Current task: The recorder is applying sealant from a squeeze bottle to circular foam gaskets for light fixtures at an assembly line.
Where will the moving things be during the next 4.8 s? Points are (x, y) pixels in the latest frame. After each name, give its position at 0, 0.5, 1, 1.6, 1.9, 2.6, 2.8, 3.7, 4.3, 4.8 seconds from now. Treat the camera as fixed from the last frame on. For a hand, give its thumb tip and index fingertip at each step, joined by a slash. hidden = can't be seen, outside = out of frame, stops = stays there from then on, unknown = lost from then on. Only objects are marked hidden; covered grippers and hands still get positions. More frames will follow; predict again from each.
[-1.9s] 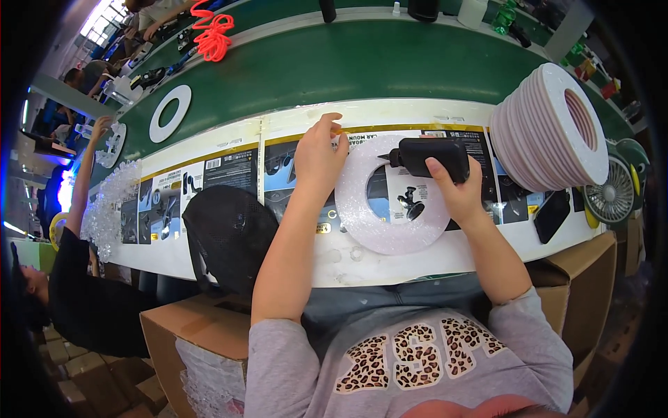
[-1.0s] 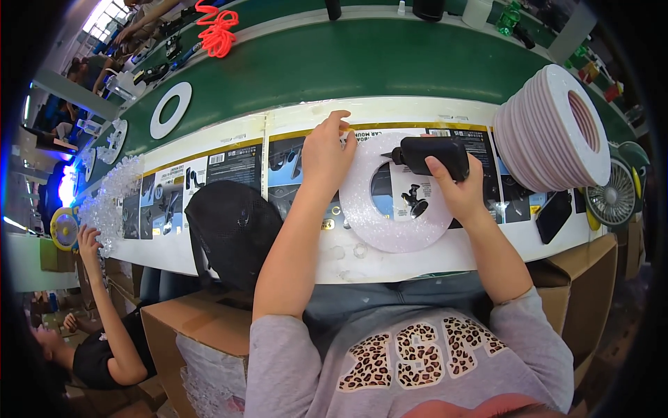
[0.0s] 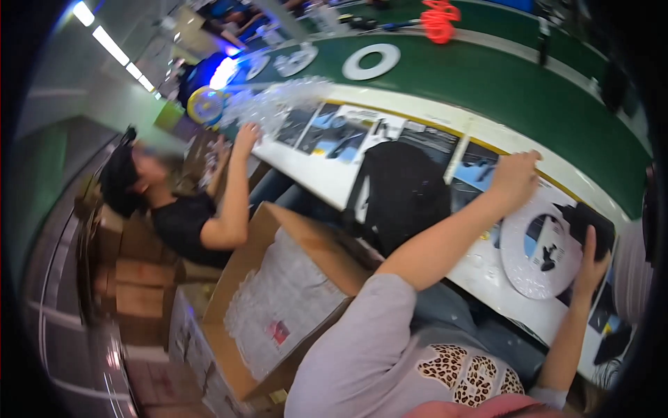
black squeeze bottle: (588, 227) (596, 218) (608, 218) (601, 215) (591, 215) stops
white foam ring gasket: (543, 242) (543, 242) (542, 242) (526, 245) stops
left hand: (530, 177)/(535, 158) (533, 174)/(532, 158) (534, 223)/(529, 187) (525, 221)/(538, 193) stops
right hand: (589, 229)/(588, 223) (605, 225)/(603, 213) (618, 223)/(616, 210) (606, 204)/(604, 205) (590, 205)/(587, 210) (584, 206)/(581, 211) (585, 207)/(582, 211) (589, 207)/(586, 211) stops

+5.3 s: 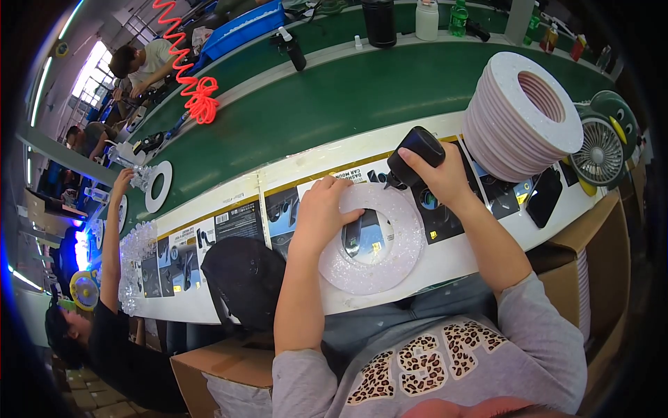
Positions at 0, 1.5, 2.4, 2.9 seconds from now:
black squeeze bottle: (414, 157) (413, 124) (425, 135) (409, 160)
white foam ring gasket: (369, 236) (270, 121) (302, 113) (302, 113)
left hand: (356, 213)/(350, 185) (237, 118)/(239, 130) (333, 172)/(328, 175) (329, 168)/(326, 176)
right hand: (401, 154)/(407, 158) (424, 100)/(412, 115) (424, 118)/(423, 124) (396, 159)/(401, 160)

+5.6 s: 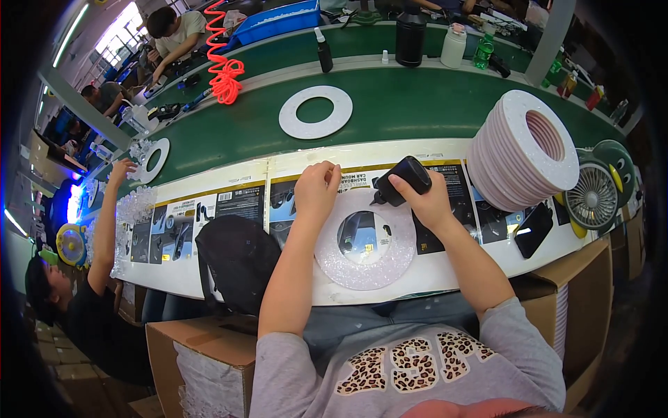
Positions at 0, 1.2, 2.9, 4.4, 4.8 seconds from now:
black squeeze bottle: (402, 181) (413, 170) (419, 167) (419, 170) (412, 176)
right hand: (392, 181)/(394, 183) (407, 162)/(409, 168) (410, 161)/(413, 163) (410, 164)/(413, 166) (401, 172)/(404, 173)

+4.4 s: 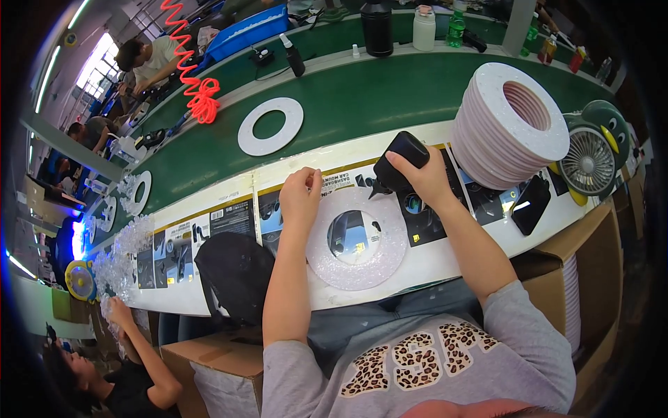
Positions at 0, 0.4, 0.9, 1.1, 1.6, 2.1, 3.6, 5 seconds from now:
black squeeze bottle: (400, 161) (393, 169) (393, 169) (393, 169) (393, 169) (403, 163) (398, 171) (395, 181)
right hand: (389, 157)/(393, 158) (381, 166)/(385, 167) (381, 167)/(384, 166) (381, 167)/(385, 167) (381, 166)/(385, 167) (390, 159)/(395, 159) (387, 167)/(394, 162) (382, 178)/(385, 165)

